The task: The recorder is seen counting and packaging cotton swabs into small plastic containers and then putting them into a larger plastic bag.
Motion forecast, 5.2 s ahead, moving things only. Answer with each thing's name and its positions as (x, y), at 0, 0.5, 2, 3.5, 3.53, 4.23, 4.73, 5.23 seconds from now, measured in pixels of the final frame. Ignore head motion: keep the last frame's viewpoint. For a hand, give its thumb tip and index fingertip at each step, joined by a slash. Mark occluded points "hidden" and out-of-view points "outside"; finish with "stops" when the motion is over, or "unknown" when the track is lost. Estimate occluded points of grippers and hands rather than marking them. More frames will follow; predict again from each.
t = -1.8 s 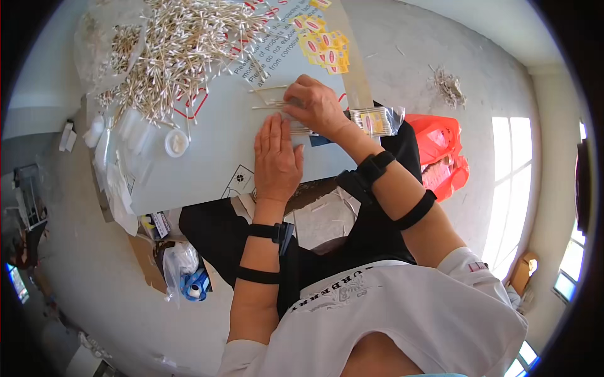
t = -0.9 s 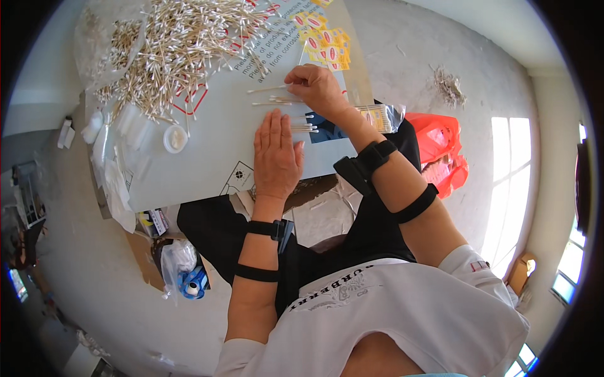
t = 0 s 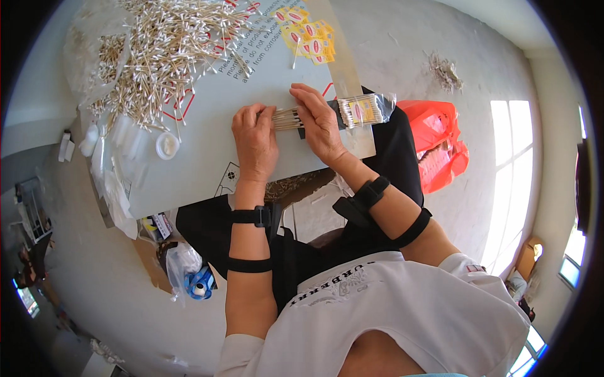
row of wooden cotton swabs: (287, 119) (282, 125) (277, 126) (286, 126) stops
left hand: (269, 125)/(273, 109) (266, 120)/(261, 98) (260, 125)/(259, 109) (299, 143)/(269, 110) stops
right hand: (301, 107)/(292, 91) (290, 107)/(281, 90) (287, 103)/(278, 99) (300, 103)/(290, 96) (300, 107)/(292, 101) (300, 127)/(299, 124) (298, 123)/(295, 119) (296, 123)/(293, 117)

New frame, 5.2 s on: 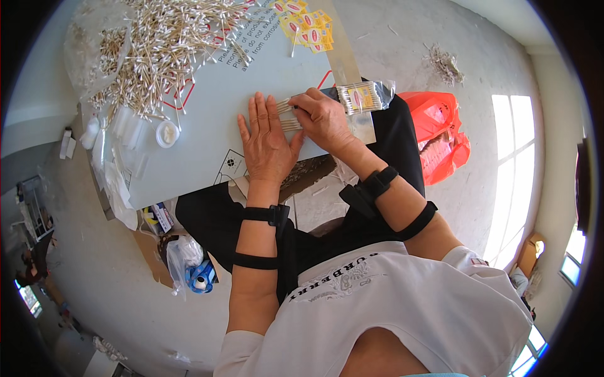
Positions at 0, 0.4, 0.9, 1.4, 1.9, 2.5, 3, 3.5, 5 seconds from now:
single cotton swab: (293, 45) (293, 45) (278, 42) hidden hidden hidden hidden hidden hidden
left hand: (300, 131)/(268, 97) (299, 132)/(268, 97) (301, 131)/(270, 97) (299, 134)/(272, 97) (305, 131)/(270, 98) (292, 125)/(267, 94) (280, 119)/(255, 94) (264, 118)/(244, 94) (273, 98)/(272, 99)
right hand: (296, 110)/(293, 105) (293, 107)/(294, 104) (281, 52)/(295, 55) (249, 50)/(256, 48) (281, 92)/(278, 90) (297, 96)/(290, 80) (304, 107)/(298, 89) (313, 94)/(307, 76) (294, 131)/(289, 119)

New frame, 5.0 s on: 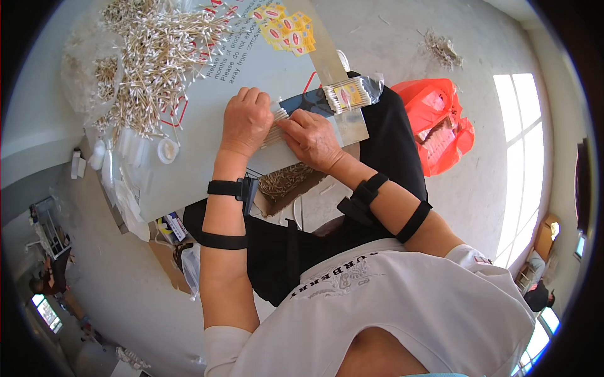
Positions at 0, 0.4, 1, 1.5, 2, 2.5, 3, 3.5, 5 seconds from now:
single cotton swab: hidden hidden hidden hidden (249, 93) (247, 97) (240, 70) stops
left hand: (263, 106)/(262, 106) (260, 142)/(257, 142) (190, 97)/(186, 101) (201, 79)/(196, 82) (225, 102)/(226, 103) (218, 111)/(220, 101) (252, 114)/(254, 106) (245, 119)/(235, 100) (275, 138)/(245, 109)
right hand: (288, 135)/(281, 124) (294, 119)/(290, 108) (296, 122)/(291, 114) (295, 123)/(291, 115) (293, 119)/(290, 111) (265, 88)/(270, 86) (281, 73)/(277, 71) (291, 98)/(283, 83) (278, 121)/(283, 118)

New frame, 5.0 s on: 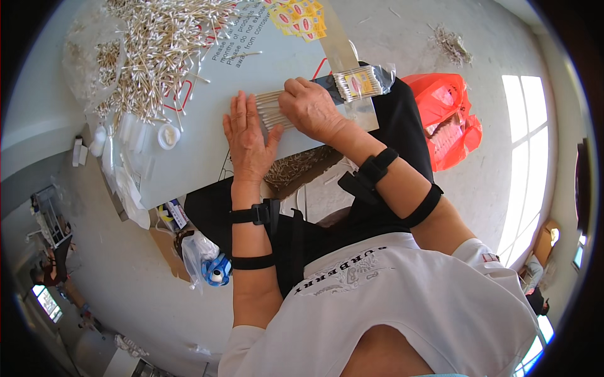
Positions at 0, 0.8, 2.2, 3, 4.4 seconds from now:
row of wooden cotton swabs: (272, 109) (292, 110) (311, 96) (313, 96) (314, 91)
left hand: (282, 126)/(251, 95) (275, 104)/(254, 85) (328, 121)/(303, 85) (327, 123)/(305, 90) (331, 126)/(306, 89)
right hand: (285, 108)/(291, 105) (305, 93)/(299, 76) (319, 110)/(310, 84) (319, 111)/(313, 90) (327, 105)/(328, 102)

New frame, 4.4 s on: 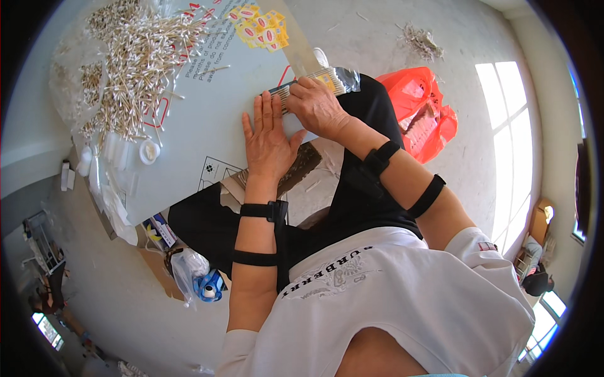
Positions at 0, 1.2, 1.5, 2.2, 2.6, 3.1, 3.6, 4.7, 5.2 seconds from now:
row of wooden cotton swabs: (282, 98) (287, 99) (289, 97) (295, 95) (298, 94) (292, 97) (293, 96) (305, 91) (313, 87)
clear swab packet with yellow label: (330, 81) (330, 81) (317, 88) (318, 87) (320, 86) (325, 84) (325, 82) (328, 74) (328, 75)
left hand: (301, 130)/(274, 97) (296, 128)/(273, 96) (301, 125)/(277, 94) (311, 119)/(289, 88) (309, 112)/(285, 83) (270, 89)/(262, 72) (270, 90)/(259, 75) (287, 87)/(275, 72) (293, 83)/(273, 68)
right hand: (295, 110)/(295, 107) (308, 92)/(300, 69) (318, 91)/(311, 68) (318, 91)/(310, 69) (317, 91)/(311, 69) (341, 63)/(325, 63) (331, 65)/(318, 70) stops

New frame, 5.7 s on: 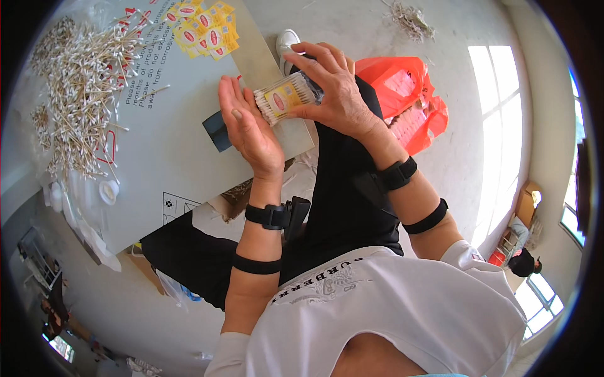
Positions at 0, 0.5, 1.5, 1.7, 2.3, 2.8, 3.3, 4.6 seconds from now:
left hand: (231, 111)/(220, 79) (236, 111)/(226, 73) (236, 118)/(224, 78) (242, 113)/(233, 75) (244, 117)/(227, 78) (253, 115)/(235, 76) (254, 117)/(234, 80) (261, 119)/(243, 84)
right hand: (292, 103)/(294, 54) (294, 122)/(274, 82) (293, 124)/(273, 84) (292, 123)/(274, 85) (334, 64)/(330, 54) (303, 109)/(285, 75) (292, 115)/(274, 84) (299, 112)/(278, 77)

